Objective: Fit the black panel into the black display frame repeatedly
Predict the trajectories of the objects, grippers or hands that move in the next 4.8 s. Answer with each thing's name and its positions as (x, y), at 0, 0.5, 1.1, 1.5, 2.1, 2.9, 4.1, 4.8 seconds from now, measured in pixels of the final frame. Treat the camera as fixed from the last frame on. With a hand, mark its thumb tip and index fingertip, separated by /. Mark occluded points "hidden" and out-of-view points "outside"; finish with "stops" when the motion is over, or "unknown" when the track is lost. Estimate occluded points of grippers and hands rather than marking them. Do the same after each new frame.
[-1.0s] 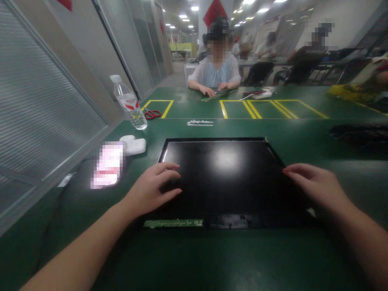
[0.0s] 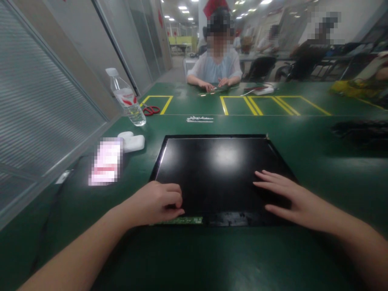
left hand: (180, 209)/(174, 212) (180, 210)/(174, 215) (178, 210)/(173, 214) (170, 210)/(161, 209) (161, 212)/(151, 212) (162, 211)/(151, 212) (159, 169)/(161, 167) (160, 161)/(160, 153)
right hand: (265, 207)/(251, 184) (265, 206)/(251, 185) (266, 206)/(252, 185) (265, 206)/(252, 186) (266, 206)/(252, 186) (264, 205)/(251, 186) (281, 176)/(276, 162) (284, 173)/(281, 165)

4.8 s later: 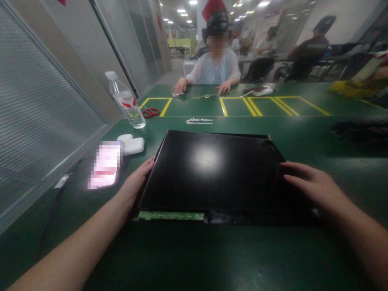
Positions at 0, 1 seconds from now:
left hand: (159, 163)/(159, 155) (163, 168)/(163, 171)

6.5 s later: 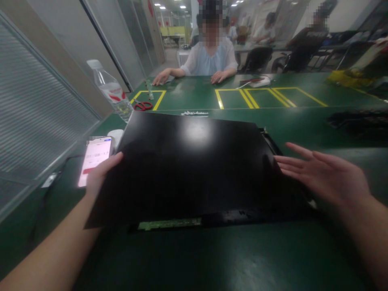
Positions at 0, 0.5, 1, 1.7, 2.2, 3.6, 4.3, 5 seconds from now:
glossy black panel: (197, 170) (205, 169) (207, 172) (209, 167) (210, 168) (211, 169) stops
left hand: (128, 155)/(132, 152) (143, 154)/(150, 153) (141, 149)/(150, 152) (144, 149)/(151, 145) (148, 152)/(154, 150) (157, 160)/(162, 152) (158, 163)/(163, 152) (161, 166)/(166, 155)
right hand: (309, 150)/(285, 145) (305, 150)/(290, 149) (301, 152)/(289, 153) (307, 153)/(293, 153) (307, 154)/(294, 154) (290, 158)/(285, 159) (284, 165)/(281, 163) (284, 166)/(282, 165)

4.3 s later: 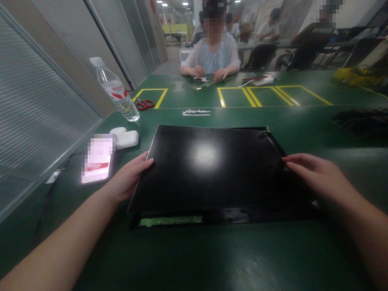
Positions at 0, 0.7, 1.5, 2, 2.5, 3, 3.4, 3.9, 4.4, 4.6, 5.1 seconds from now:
left hand: (160, 160)/(164, 150) (163, 164)/(167, 153) (164, 162)/(165, 148) (162, 161)/(161, 151) (161, 166)/(158, 157) (163, 168)/(161, 161) stops

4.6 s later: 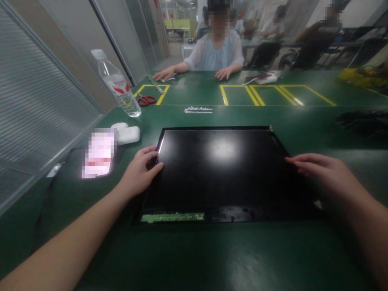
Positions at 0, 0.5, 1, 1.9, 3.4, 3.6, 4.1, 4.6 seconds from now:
left hand: (163, 164)/(162, 157) (163, 163)/(162, 158) (163, 164)/(162, 157) (163, 164)/(163, 155) (174, 203)/(182, 188) (174, 181)/(177, 168) (173, 177)/(164, 152) (174, 180)/(164, 153)
right hand: (294, 163)/(293, 163) (294, 164)/(291, 162) (292, 164)/(290, 163) (291, 164)/(289, 163) (290, 171)/(287, 159) (288, 195)/(278, 159) (289, 202)/(278, 158) (288, 199)/(274, 161)

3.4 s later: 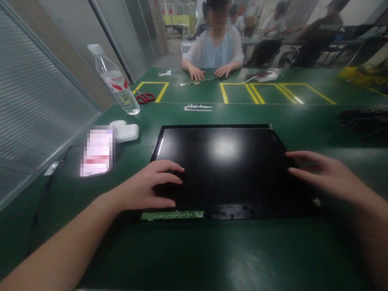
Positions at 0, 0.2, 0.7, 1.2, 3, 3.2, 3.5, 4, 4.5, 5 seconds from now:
left hand: (174, 201)/(182, 186) (173, 179)/(176, 166) (173, 175)/(164, 150) (173, 178)/(163, 152) (157, 159)/(156, 153) (156, 159)/(156, 153) (155, 159)/(157, 154) (155, 159)/(155, 153) (155, 159)/(156, 153) (153, 154)/(158, 144)
right hand: (289, 169)/(286, 158) (287, 193)/(278, 157) (288, 199)/(277, 157) (287, 197)/(273, 160) (291, 166)/(284, 160) unknown

